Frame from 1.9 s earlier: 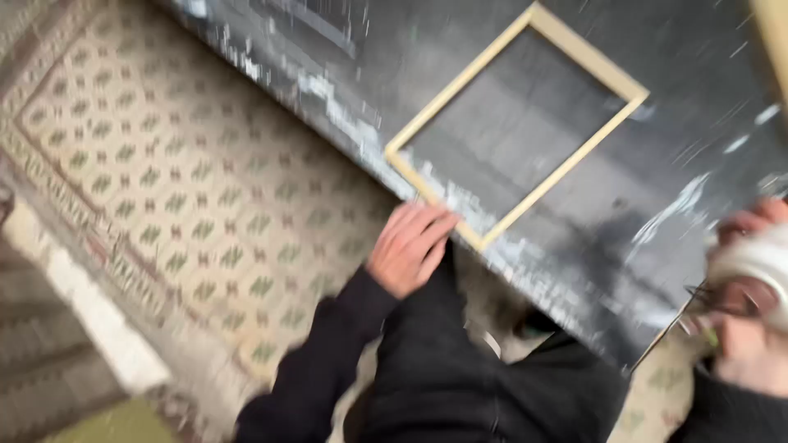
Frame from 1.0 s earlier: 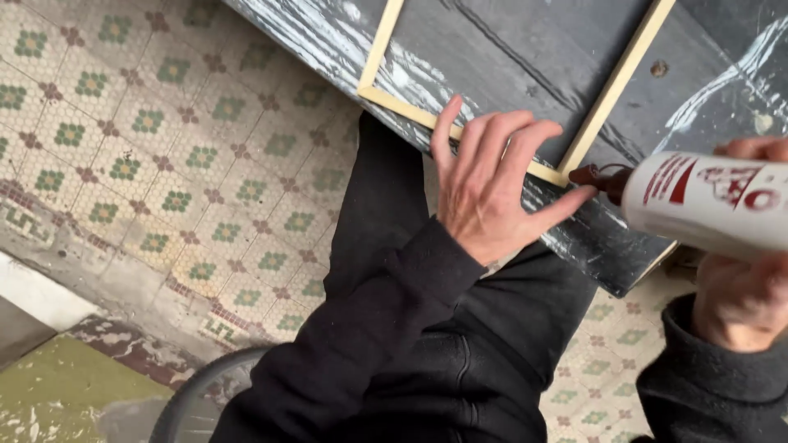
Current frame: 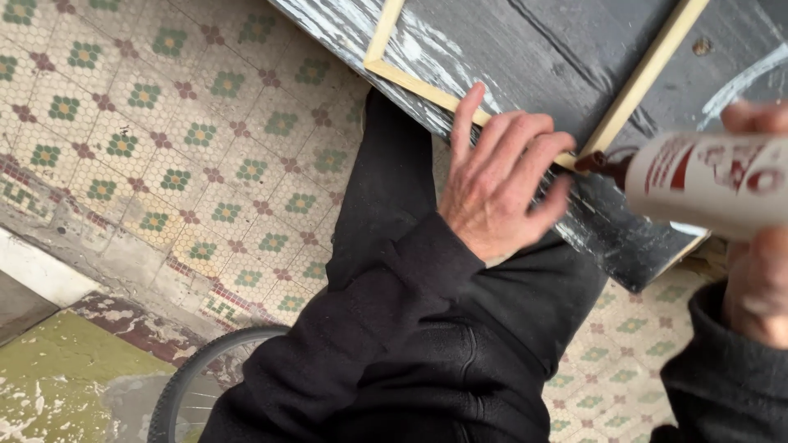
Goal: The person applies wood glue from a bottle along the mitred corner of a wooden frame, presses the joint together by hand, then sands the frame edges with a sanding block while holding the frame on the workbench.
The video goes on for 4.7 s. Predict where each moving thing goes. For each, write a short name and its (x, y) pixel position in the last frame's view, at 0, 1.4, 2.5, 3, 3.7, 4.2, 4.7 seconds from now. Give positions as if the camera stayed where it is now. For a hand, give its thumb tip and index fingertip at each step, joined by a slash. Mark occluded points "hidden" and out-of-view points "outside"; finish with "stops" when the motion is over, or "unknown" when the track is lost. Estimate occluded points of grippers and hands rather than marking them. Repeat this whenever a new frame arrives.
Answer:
rectangular wooden frame: (529, 37) (523, 108) (616, 43) (720, 10) outside outside (599, 22)
white glue bottle with brown nozzle: (714, 182) (692, 182) outside (756, 244) outside outside outside
left hand: (565, 177)/(562, 142) (566, 166)/(574, 154) (583, 224)/(599, 146) (587, 229)/(622, 155) (622, 183)/(663, 106) (583, 120)/(661, 20) (431, 95)/(476, 5)
right hand: (749, 223)/(736, 142) (746, 211)/(724, 132) outside outside/(787, 243) outside outside outside

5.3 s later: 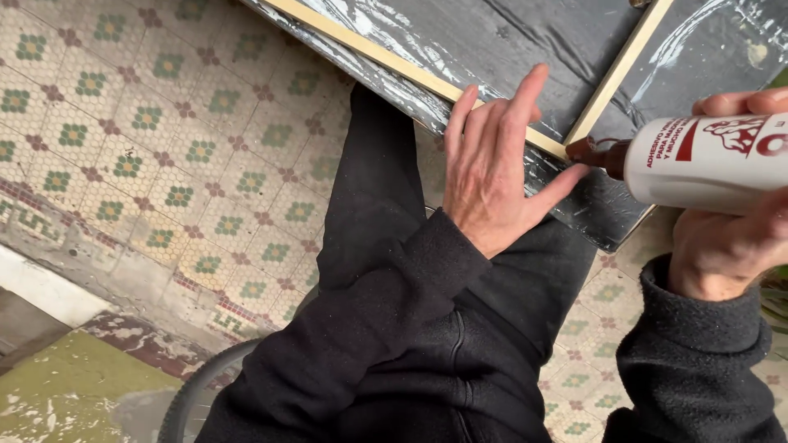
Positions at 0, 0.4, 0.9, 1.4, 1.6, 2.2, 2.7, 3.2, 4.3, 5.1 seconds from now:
rectangular wooden frame: (474, 31) (457, 29) (461, 40) (476, 44) (478, 45) outside outside stops
white glue bottle with brown nozzle: (714, 160) (698, 159) (678, 158) (673, 159) (680, 171) (782, 238) outside outside (731, 244) outside
left hand: (582, 170)/(534, 71) (575, 164)/(530, 69) (558, 169)/(537, 78) (544, 149)/(550, 84) (543, 149)/(556, 93) (572, 193)/(575, 125) (592, 227)/(587, 146) (549, 251)/(560, 187) (397, 155)/(399, 152) (556, 142)/(539, 111)
right hand: outside/(743, 133) (781, 191)/(729, 126) (722, 194)/(711, 125) (698, 178)/(689, 124) (711, 198)/(690, 155) outside outside outside (787, 252)/(758, 214) outside

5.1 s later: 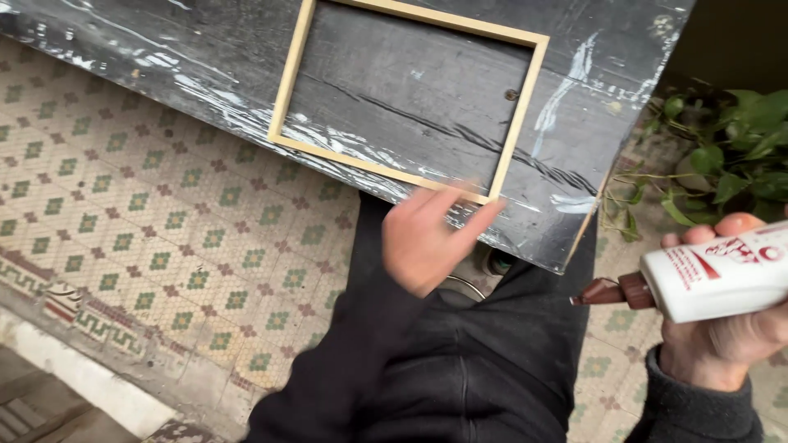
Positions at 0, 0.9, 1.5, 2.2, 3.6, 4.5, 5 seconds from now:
rectangular wooden frame: (408, 92) (430, 109) (408, 125) (413, 125) (431, 87) (422, 76) (400, 99)
white glue bottle with brown nozzle: (724, 273) (629, 170) (590, 181) (576, 191) (690, 238) (723, 234) (637, 167)
left hand: (486, 200)/(470, 180) (505, 215)/(478, 175) (513, 212)/(477, 169) (511, 215)/(488, 179) (531, 260)/(512, 188) (336, 147)/(324, 97) (530, 204)/(471, 135)
right hand: outside/(743, 235) (670, 184)/(627, 148) (622, 199)/(600, 159) (583, 216)/(592, 159) (765, 256)/(699, 216) outside/(717, 216) (686, 188)/(647, 146)

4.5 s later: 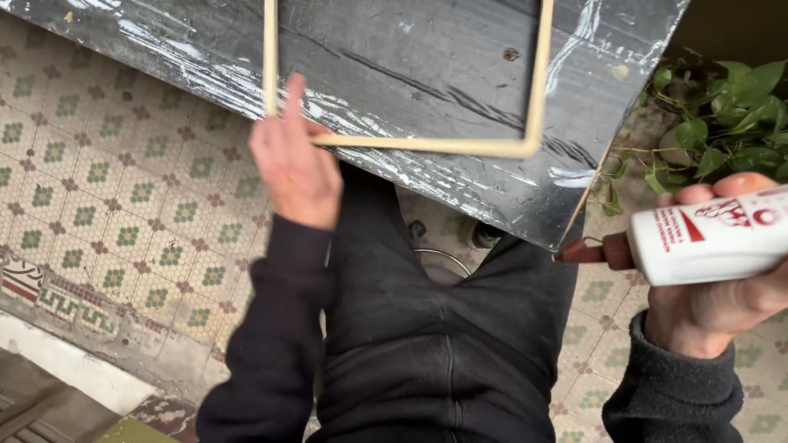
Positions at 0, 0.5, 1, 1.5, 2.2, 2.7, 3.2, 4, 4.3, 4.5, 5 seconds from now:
rectangular wooden frame: (406, 55) (390, 84) (380, 87) (374, 97) (389, 100) (380, 64) (425, 52) stops
white glue bottle with brown nozzle: (717, 236) (636, 166) (601, 172) (587, 175) (587, 180) (698, 224) (698, 232) (706, 243) (683, 258) (671, 235) (692, 257)
left hand: (311, 132)/(296, 76) (519, 199)/(459, 124) (512, 192)/(452, 121) (507, 192)/(450, 122) (493, 185)/(468, 130) (515, 216)/(493, 156) (522, 262)/(500, 188) (453, 264)/(444, 214) (266, 158)/(347, 129) (289, 176)/(374, 164) (421, 236)/(422, 246)
right hand: outside/(711, 216) (689, 192)/(647, 142) (635, 194)/(616, 145) (610, 201)/(604, 144) (584, 205)/(594, 153) (781, 260)/(726, 202) (766, 264)/(709, 208) outside/(734, 221) (732, 238)/(696, 220) (719, 234)/(695, 216) (757, 260)/(713, 232)

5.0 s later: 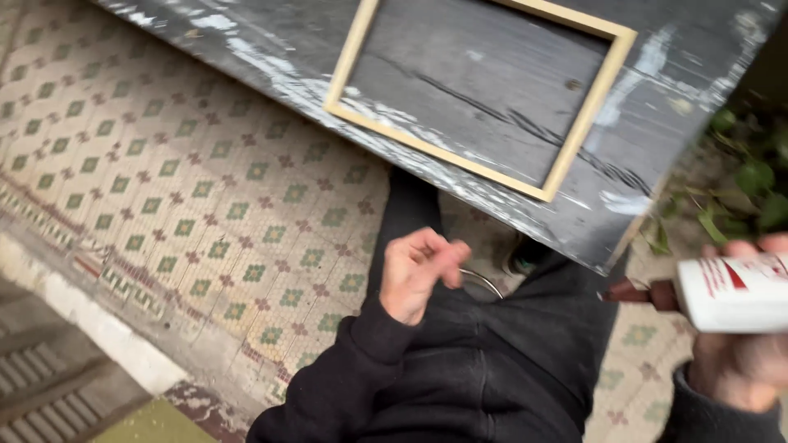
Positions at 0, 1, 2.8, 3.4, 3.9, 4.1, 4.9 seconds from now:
rectangular wooden frame: (478, 86) (478, 86) (378, 217) (301, 195) (223, 204) (221, 201) (272, 224)
white glue bottle with brown nozzle: (736, 293) (781, 266) (757, 206) (786, 8) outside outside outside
left hand: (456, 247)/(455, 258) (490, 202)/(498, 171) (506, 263)/(509, 247) (445, 229)/(431, 215) (366, 216)/(346, 208) (361, 214)/(344, 206) (394, 248)/(367, 217)
right hand: outside/(760, 269) outside outside outside outside outside (394, 230)/(341, 159)

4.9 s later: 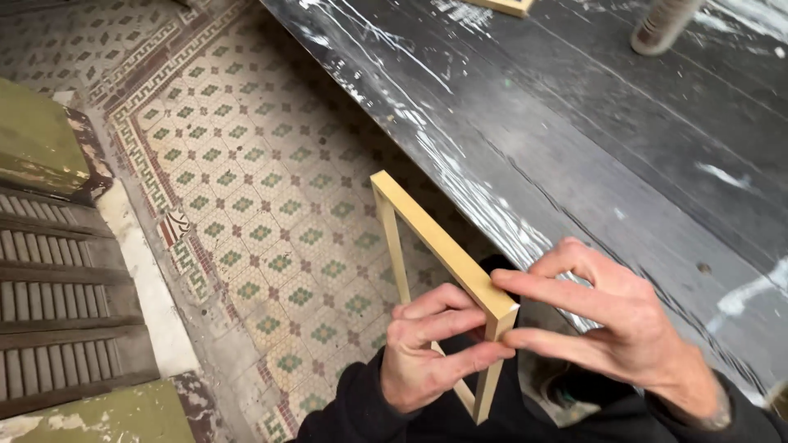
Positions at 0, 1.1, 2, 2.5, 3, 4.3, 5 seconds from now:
rectangular wooden frame: (443, 289) (468, 317) (484, 320) (487, 318) (477, 318) (499, 326) (492, 339)
left hand: (503, 351)/(496, 316) (567, 407)/(554, 376) (586, 429)/(578, 393) (579, 422)/(569, 389) (578, 418)/(570, 387) (589, 434)/(579, 402) outside/(573, 410)
right hand: (515, 338)/(509, 268) outside/(598, 342) outside/(611, 384) outside/(647, 411) outside/(630, 417) outside/(666, 411) (636, 394)/(641, 275)

